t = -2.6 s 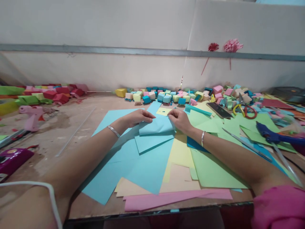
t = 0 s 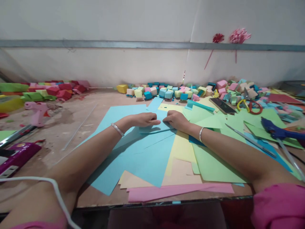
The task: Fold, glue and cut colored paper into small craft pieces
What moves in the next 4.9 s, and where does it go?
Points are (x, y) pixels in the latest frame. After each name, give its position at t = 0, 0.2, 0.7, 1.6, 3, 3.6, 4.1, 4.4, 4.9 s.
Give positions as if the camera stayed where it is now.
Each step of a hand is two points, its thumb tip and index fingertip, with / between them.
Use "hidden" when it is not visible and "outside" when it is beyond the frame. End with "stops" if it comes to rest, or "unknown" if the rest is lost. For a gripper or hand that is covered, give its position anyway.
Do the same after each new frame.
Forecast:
light blue paper square: (158, 126) (159, 125) (159, 127) (157, 128) (153, 124) (151, 122) (154, 111) (154, 113) (152, 109)
left hand: (160, 128)/(154, 125) (161, 132)/(155, 125) (154, 133)/(160, 125) (150, 135)/(162, 126) (133, 126)/(145, 112) (146, 110)/(147, 109) (124, 89)/(150, 96) (144, 113)/(160, 103) (155, 111)/(162, 106)
right hand: (168, 120)/(163, 123) (168, 120)/(163, 123) (167, 120)/(162, 123) (177, 135)/(177, 139) (175, 140)/(174, 146) (166, 130)/(161, 129) (164, 117)/(164, 111) (164, 115)/(168, 113) (161, 122)/(162, 120)

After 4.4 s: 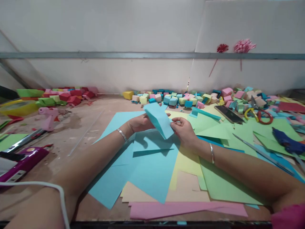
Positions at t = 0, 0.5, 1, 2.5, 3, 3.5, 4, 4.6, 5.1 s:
light blue paper square: (159, 120) (157, 116) (155, 125) (161, 130) (154, 128) (155, 130) stops
left hand: (150, 121)/(166, 111) (161, 119)/(168, 113) (154, 127)/(159, 123) (150, 132)/(154, 136) (146, 151)/(150, 155) (153, 155)/(156, 158) (160, 155)/(158, 150) (158, 150)/(158, 151) (154, 151)/(155, 154)
right hand: (170, 123)/(173, 121) (166, 130)/(167, 128) (166, 135)/(162, 140) (167, 139)/(165, 141) (165, 132)/(168, 133) (168, 133)/(168, 134) stops

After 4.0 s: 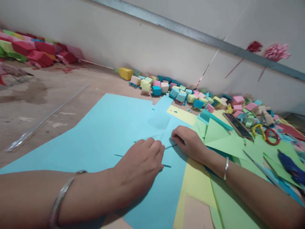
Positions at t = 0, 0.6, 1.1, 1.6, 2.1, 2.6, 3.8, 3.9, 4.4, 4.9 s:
light blue paper square: (160, 129) (161, 129) (162, 130) (163, 129) (164, 128) (165, 128) (164, 121) (165, 125) (164, 130) (161, 132)
left hand: (160, 165)/(159, 159) (161, 159)/(159, 159) (154, 160)/(154, 163) (163, 162)/(163, 152) (162, 162)/(163, 152) (169, 163)/(173, 147) (144, 132)/(148, 136) (144, 135)/(151, 137) (160, 157)/(154, 151) (158, 171)/(153, 163)
right hand: (174, 137)/(174, 140) (175, 137)/(175, 141) (175, 136)/(175, 141) (172, 138)/(176, 139) (178, 143)/(174, 131) (182, 141)/(172, 129) (186, 131)/(179, 130) (183, 136)/(176, 136) (179, 148)/(175, 148) (170, 139)/(179, 141)

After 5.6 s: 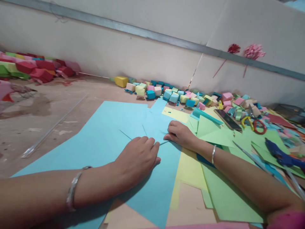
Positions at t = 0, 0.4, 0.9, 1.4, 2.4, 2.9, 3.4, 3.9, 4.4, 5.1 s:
left hand: (155, 159)/(154, 153) (155, 159)/(152, 153) (159, 155)/(163, 146) (160, 158)/(163, 145) (157, 157)/(154, 153) (151, 142)/(153, 143) (149, 137)/(148, 139) (153, 143)/(152, 142) (156, 148)/(151, 150) (154, 147)/(151, 149)
right hand: (162, 138)/(173, 138) (163, 138)/(172, 137) (163, 138)/(173, 135) (166, 139)/(173, 136) (177, 134)/(175, 136) (178, 122)/(170, 119) (174, 133)/(170, 135) (171, 141)/(173, 142) (166, 136)/(173, 141) (167, 140)/(177, 143)

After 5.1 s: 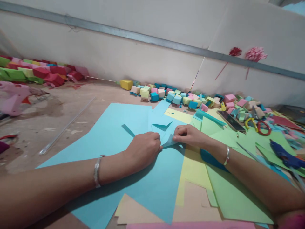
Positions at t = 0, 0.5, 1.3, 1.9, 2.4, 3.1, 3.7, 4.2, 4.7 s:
light blue paper square: (161, 131) (162, 131) (161, 131) (161, 131) (165, 132) (167, 130) (168, 129) (165, 136) (163, 135)
left hand: (159, 147)/(156, 149) (157, 148)/(155, 153) (153, 149)/(155, 152) (159, 152)/(157, 154) (166, 154)/(162, 153) (164, 151)/(160, 153) (154, 143)/(159, 144) (160, 156)/(159, 157) (163, 161)/(162, 154)
right hand: (172, 139)/(181, 143) (169, 138)/(176, 143) (169, 138)/(175, 142) (165, 141)/(174, 135) (180, 143)/(185, 136) (180, 143)/(185, 136) (186, 128)/(180, 126) (180, 147)/(181, 144) (171, 136)/(177, 137)

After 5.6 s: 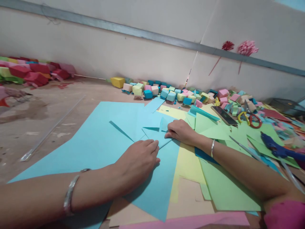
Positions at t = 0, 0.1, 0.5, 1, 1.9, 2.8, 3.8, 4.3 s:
left hand: (157, 159)/(156, 154) (156, 159)/(156, 155) (162, 158)/(165, 144) (161, 161)/(164, 146) (161, 163)/(158, 153) (159, 150)/(155, 150) (151, 143)/(151, 148) (153, 133)/(156, 131)
right hand: (162, 136)/(171, 134) (162, 136)/(171, 134) (163, 136)/(172, 134) (163, 139)/(172, 133) (174, 137)/(182, 130) (170, 137)/(169, 139) (167, 142)/(167, 142) (167, 130)/(168, 134)

